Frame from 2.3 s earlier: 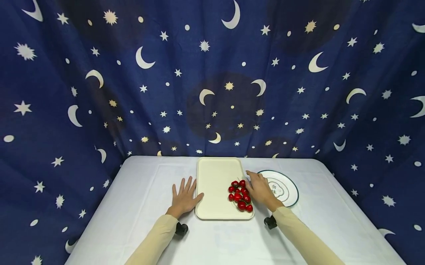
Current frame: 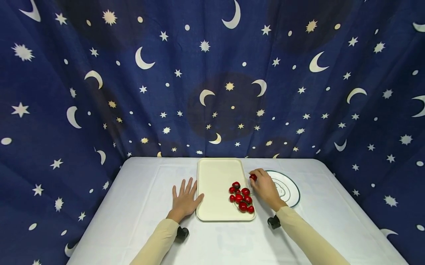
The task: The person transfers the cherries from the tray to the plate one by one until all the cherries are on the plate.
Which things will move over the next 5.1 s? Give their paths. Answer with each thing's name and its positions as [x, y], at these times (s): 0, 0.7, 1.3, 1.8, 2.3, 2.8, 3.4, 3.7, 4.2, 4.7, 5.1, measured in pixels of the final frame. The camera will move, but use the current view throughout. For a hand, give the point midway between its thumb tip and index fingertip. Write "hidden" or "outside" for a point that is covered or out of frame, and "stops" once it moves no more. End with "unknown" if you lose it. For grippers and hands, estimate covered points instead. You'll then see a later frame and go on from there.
red cherry: [253, 177] [263, 181] [264, 180] stops
red cherry: [246, 192] [246, 192] [246, 192] [246, 192] [243, 191] [242, 189] [247, 183] [252, 181] [260, 182] stops
right hand: [258, 177] [270, 181] [263, 179] [251, 185] [246, 187] [245, 189] [251, 184] [256, 182] [265, 182] [265, 183] [255, 184]

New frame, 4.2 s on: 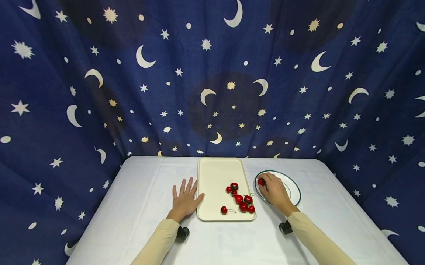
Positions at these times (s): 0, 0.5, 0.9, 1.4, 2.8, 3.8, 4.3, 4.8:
small red cherry with stem: [224, 210] [224, 210] [224, 210] [224, 210] [222, 212] [223, 208] [227, 197] [237, 187]
right hand: [266, 182] [266, 183] [256, 184] [239, 192] [228, 210] [228, 212] [233, 200] [242, 189]

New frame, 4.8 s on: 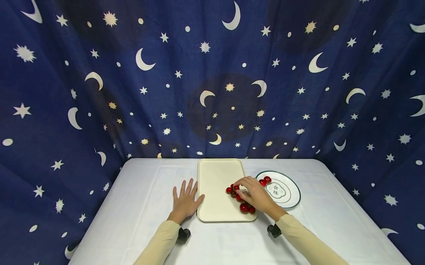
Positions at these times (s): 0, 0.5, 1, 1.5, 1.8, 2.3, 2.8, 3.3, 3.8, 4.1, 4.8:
small red cherry with stem: [236, 188] [250, 181] [260, 184] [262, 185] [263, 185] [265, 188] [269, 192] stops
right hand: [242, 190] [256, 183] [266, 184] [269, 185] [270, 185] [265, 183] [250, 182] [241, 184] stops

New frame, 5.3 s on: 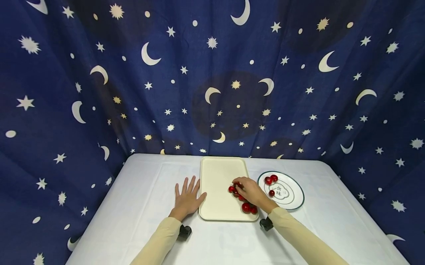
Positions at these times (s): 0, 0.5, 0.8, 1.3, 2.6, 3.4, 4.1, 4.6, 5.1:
dark red cherry: [238, 185] [242, 181] [248, 180] [257, 180] [266, 183] stops
right hand: [241, 186] [246, 183] [252, 181] [263, 181] [272, 184] [253, 182] [239, 185] [238, 188] [238, 188]

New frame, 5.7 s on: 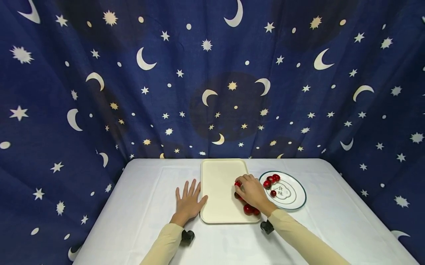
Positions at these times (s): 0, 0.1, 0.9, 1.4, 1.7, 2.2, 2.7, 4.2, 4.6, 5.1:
small red cherry: [238, 183] [239, 183] [253, 181] [262, 182] [265, 182] [265, 184] [266, 185] [266, 185] [266, 185] hidden
small dark red cherry: [237, 195] [237, 195] [237, 195] [237, 195] [237, 195] [237, 195] [237, 195] [238, 191] [240, 185] [244, 181]
right hand: [243, 185] [244, 184] [259, 182] [269, 184] [272, 183] [273, 185] [270, 183] [244, 194] [245, 187] [250, 183]

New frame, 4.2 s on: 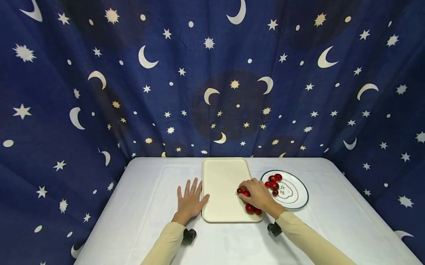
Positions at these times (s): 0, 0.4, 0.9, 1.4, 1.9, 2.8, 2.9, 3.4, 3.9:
small dark red cherry: [240, 191] [242, 184] [246, 180] [258, 178] [264, 181] [266, 184] [265, 184] hidden hidden
right hand: [246, 193] [247, 186] [252, 182] [264, 180] [271, 182] [272, 182] [270, 182] [255, 187] [251, 193]

